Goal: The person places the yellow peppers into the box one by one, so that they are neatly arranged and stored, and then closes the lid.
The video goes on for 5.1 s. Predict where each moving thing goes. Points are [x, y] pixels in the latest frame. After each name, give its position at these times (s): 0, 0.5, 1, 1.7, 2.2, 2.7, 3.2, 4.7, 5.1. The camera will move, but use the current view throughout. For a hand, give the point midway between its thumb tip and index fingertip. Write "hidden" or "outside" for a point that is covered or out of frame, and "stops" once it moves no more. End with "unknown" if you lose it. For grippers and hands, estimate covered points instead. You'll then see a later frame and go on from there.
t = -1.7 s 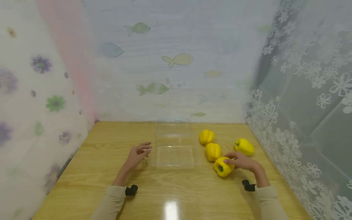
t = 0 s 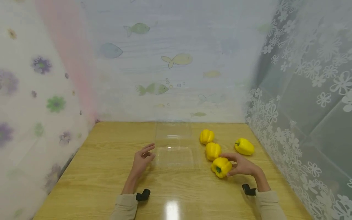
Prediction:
yellow bell pepper: [221, 167] [221, 168] [220, 168] [220, 167] [218, 166] [216, 161] [210, 158] [194, 156] [189, 153]
right hand: [221, 164] [219, 165] [219, 165] [218, 165] [217, 163] [215, 158] [209, 157] [194, 154] [188, 151]

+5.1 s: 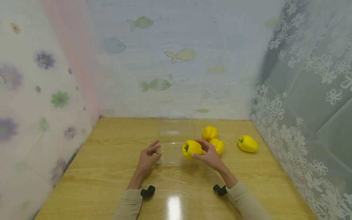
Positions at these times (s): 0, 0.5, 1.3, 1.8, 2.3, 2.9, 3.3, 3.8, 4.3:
yellow bell pepper: [192, 150] [186, 150] [175, 145] [173, 142] [171, 143] stops
right hand: [191, 148] [184, 148] [172, 142] [171, 139] stops

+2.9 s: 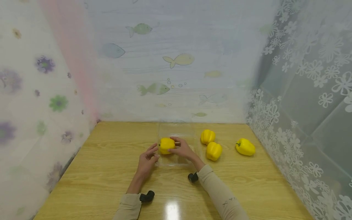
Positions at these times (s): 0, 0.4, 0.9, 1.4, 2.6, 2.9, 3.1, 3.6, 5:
right hand: [167, 143] [167, 144] [167, 144] [168, 144] [189, 139] [201, 141] [207, 142] [213, 147] [218, 147]

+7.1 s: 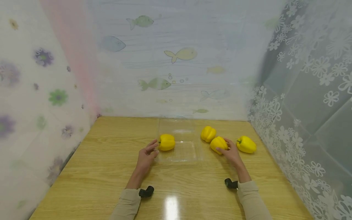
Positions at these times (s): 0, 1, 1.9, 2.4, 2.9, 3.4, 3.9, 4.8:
yellow bell pepper: [219, 145] [219, 144] [215, 138] [210, 139] [207, 139] [202, 139] [195, 138] [191, 139]
right hand: [219, 143] [220, 141] [216, 139] [212, 139] [208, 139] [203, 138] [197, 139] [191, 139]

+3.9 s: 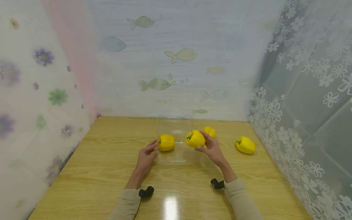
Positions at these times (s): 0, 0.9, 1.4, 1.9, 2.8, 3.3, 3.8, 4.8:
yellow bell pepper: [195, 139] [191, 140] [188, 139] [186, 139] [185, 143] stops
right hand: [196, 139] [190, 139] [187, 138] [185, 138] stops

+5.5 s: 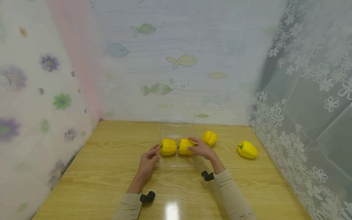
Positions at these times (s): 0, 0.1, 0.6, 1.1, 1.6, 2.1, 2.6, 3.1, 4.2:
right hand: [186, 143] [187, 142] [191, 142] [202, 138] [209, 139] stops

